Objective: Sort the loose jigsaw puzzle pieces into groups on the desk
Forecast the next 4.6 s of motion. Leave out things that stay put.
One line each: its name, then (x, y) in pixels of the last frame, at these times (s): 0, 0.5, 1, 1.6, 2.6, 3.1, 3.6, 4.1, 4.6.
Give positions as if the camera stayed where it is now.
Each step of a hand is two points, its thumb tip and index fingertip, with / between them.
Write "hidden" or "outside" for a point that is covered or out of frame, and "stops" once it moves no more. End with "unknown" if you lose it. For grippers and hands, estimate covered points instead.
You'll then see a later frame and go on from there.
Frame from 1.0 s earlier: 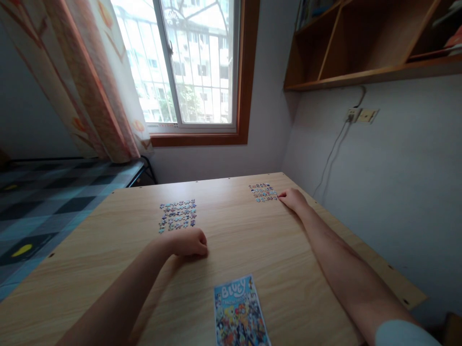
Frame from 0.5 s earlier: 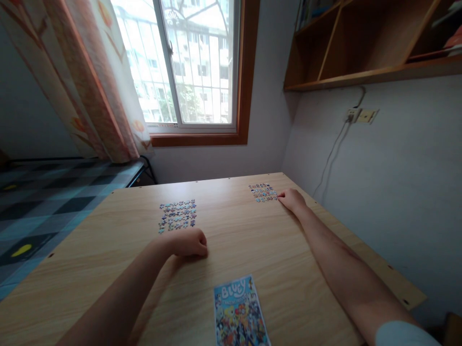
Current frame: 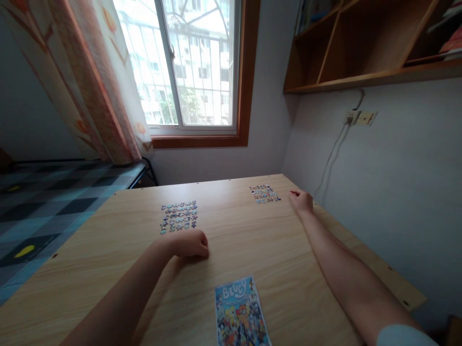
light blue jigsaw piece: (195, 213) (195, 213) (195, 213) (195, 213) (195, 213) (195, 213) (196, 215) (221, 213) (235, 226)
left hand: (202, 256)/(198, 259) (204, 256)/(199, 260) (221, 238)/(217, 242) (222, 236)/(218, 240) (220, 234)/(218, 241) (215, 225)/(220, 233) (217, 226)/(221, 234) (219, 225)/(219, 239) (221, 231)/(217, 245)
right hand: (291, 191)/(291, 190) (289, 199)/(288, 200) (270, 224)/(268, 212) unknown

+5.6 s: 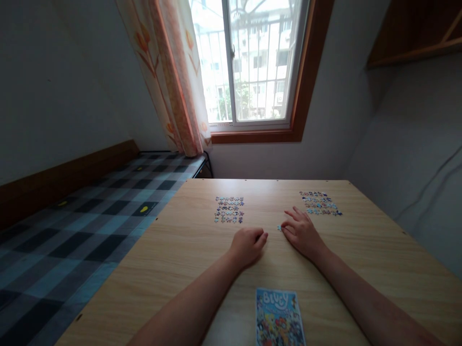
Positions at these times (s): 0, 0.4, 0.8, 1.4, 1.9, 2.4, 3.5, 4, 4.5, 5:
left hand: (266, 235)/(262, 246) (266, 235)/(261, 246) (267, 236)/(262, 247) (266, 236)/(261, 247) (267, 235)/(261, 246) (268, 234)/(260, 245) (267, 237)/(262, 247) (267, 237)/(262, 247) (271, 248)/(264, 251) (222, 228)/(218, 229)

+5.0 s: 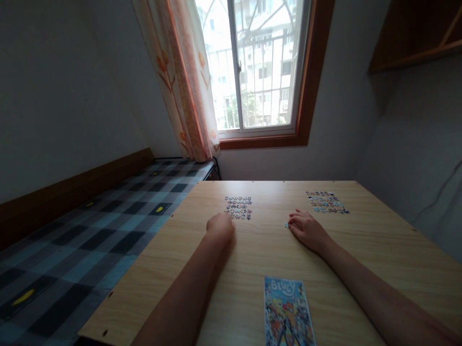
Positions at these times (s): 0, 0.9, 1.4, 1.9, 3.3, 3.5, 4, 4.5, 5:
multicolored jigsaw piece: (226, 216) (224, 214) (223, 212) (273, 230) (282, 228) stops
left hand: (232, 223)/(228, 224) (224, 216)/(223, 218) (225, 211)/(225, 213) (270, 232)/(273, 231) (279, 227)/(283, 227) stops

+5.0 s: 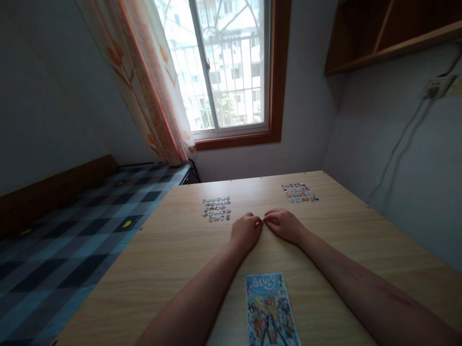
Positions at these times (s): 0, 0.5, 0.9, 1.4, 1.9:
multicolored jigsaw piece: (261, 223) (261, 223) (260, 223) (226, 203) hidden
left hand: (261, 223)/(262, 225) (260, 224)/(262, 225) (260, 223)/(261, 223) (226, 202)/(227, 202) (207, 197)/(211, 196)
right hand: (267, 222)/(263, 223) (267, 223)/(263, 224) (268, 222)/(263, 221) (269, 219)/(262, 214) (269, 218)/(262, 212)

